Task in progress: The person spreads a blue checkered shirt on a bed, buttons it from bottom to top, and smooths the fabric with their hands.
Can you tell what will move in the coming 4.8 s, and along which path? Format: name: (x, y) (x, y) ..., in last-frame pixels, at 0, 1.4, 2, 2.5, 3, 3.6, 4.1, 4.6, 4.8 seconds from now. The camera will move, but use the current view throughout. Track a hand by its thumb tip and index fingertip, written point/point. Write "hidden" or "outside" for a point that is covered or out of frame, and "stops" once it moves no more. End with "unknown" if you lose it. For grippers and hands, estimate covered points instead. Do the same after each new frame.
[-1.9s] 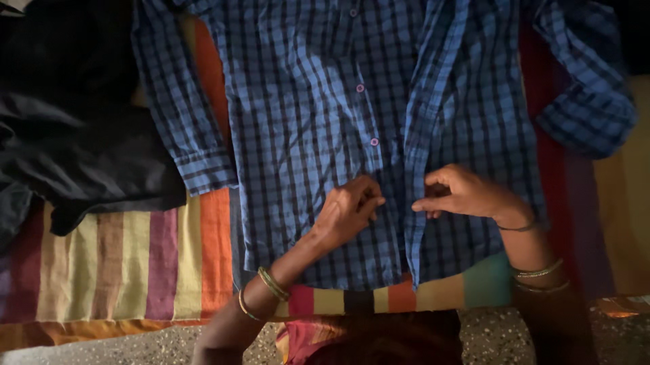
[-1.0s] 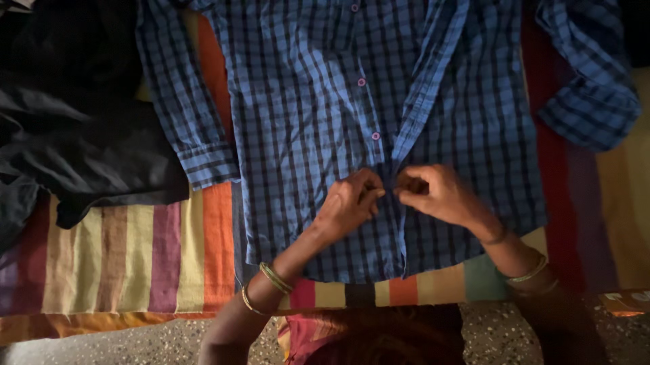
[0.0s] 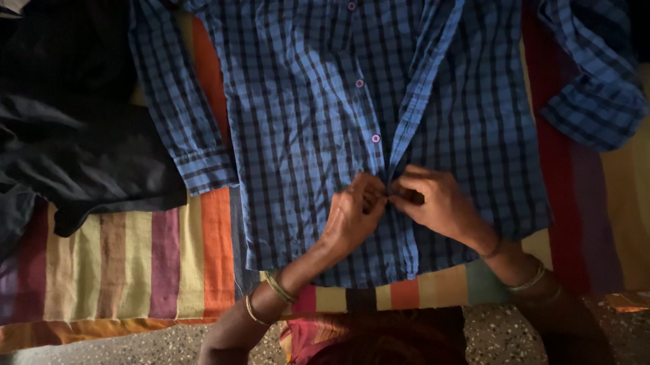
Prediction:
left hand: (384, 198)/(380, 191) (384, 190)/(381, 184) (383, 189)/(375, 188) (380, 194)/(375, 193) (383, 192)/(377, 191) (386, 194)/(378, 192) (385, 194)/(381, 185) (308, 214)/(294, 205) (269, 239)/(242, 228)
right hand: (390, 202)/(396, 192) (395, 196)/(394, 192) (390, 202)/(395, 195) (393, 203)/(392, 197) (389, 202)/(395, 198) (396, 201)/(395, 194) (400, 189)/(395, 196) (473, 176)/(478, 158) (525, 183)/(554, 163)

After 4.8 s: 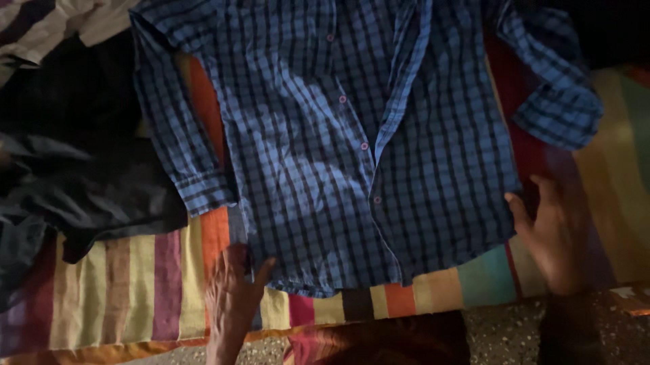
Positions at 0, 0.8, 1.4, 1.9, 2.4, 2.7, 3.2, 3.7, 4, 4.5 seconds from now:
blue checkered shirt: (364, 118) (364, 118) (380, 154) stops
left hand: (270, 259)/(245, 249) (272, 276)/(259, 236) (376, 194)/(371, 185) (373, 190)/(369, 183) (384, 194)/(373, 185) (373, 184)/(370, 177) (372, 184)/(371, 183) (366, 183)/(366, 181) (373, 190)/(371, 182) (374, 190)/(371, 183)
right hand: (508, 194)/(533, 174) (543, 214)/(552, 199) (396, 183)/(399, 181) (394, 181)/(402, 184) (390, 169)/(382, 170) (395, 166)/(391, 168) (389, 182)/(382, 185) (391, 189)/(399, 190) (385, 187)/(395, 186) (388, 193)/(389, 189)

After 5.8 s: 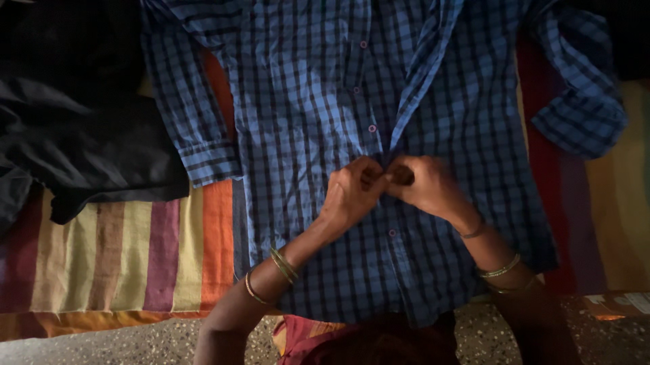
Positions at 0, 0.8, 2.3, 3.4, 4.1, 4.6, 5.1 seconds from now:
left hand: (388, 175)/(378, 171) (384, 178)/(379, 182) (386, 177)/(381, 174) (370, 125)/(366, 121) (369, 121)/(364, 113) (370, 122)/(367, 115) (374, 123)/(372, 114)
right hand: (382, 185)/(389, 176) (381, 186)/(396, 183) (398, 179)/(388, 176) (395, 124)/(400, 134) (404, 121)/(404, 128) (396, 122)/(397, 123) (382, 123)/(388, 113)

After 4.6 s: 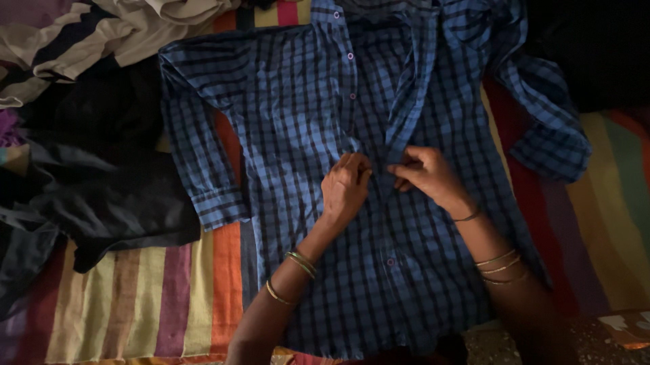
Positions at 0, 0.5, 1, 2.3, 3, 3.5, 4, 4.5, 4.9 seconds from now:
blue checkered shirt: (378, 179) (378, 183) (377, 184) (377, 184) (373, 183) (367, 176) (371, 167) (370, 175) (373, 175)
left hand: (368, 170)/(364, 164) (372, 171)/(369, 163) (372, 167)/(370, 164) (364, 166)/(362, 168) (366, 162)/(360, 158) (347, 136)/(348, 133) (346, 75)/(353, 68) (367, 112)/(365, 99) (358, 121)/(356, 113)
right hand: (391, 168)/(391, 169) (378, 170)/(383, 161) (391, 167)/(381, 165) (376, 175)/(376, 172) (376, 168)/(374, 165) (382, 159)/(376, 158) (381, 154)/(375, 153) (380, 155)/(375, 153) (391, 120)/(392, 126)

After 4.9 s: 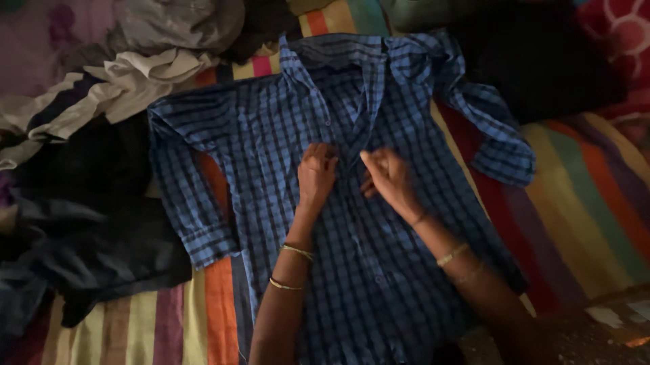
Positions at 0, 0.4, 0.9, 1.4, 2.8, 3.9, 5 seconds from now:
left hand: (335, 159)/(333, 152) (333, 158)/(329, 155) (331, 157)/(325, 152) (330, 157)/(324, 151) (330, 154)/(324, 155) (323, 153)/(317, 152) (326, 148)/(323, 146)
right hand: (364, 156)/(366, 161) (360, 150)/(366, 158) (365, 159)/(366, 159) (343, 156)/(346, 154) (334, 158)/(333, 153) (331, 155)/(331, 156) (332, 128)/(339, 120)

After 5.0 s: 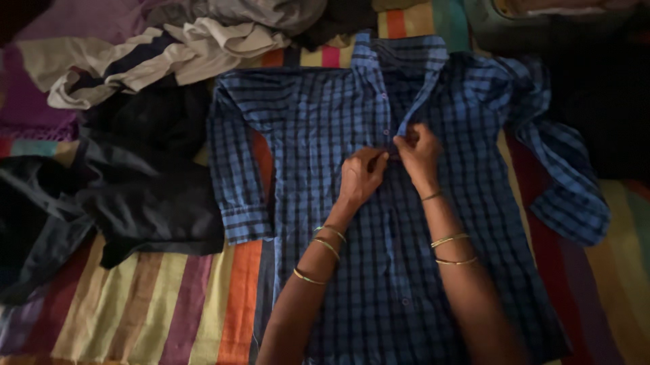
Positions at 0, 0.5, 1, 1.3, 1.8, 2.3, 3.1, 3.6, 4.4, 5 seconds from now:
blue checkered shirt: (392, 218) (385, 200) (388, 202) stops
left hand: (386, 153)/(383, 150) (381, 127)/(376, 119) (381, 131)/(378, 124) (385, 129)/(382, 124) (389, 129)/(388, 124) stops

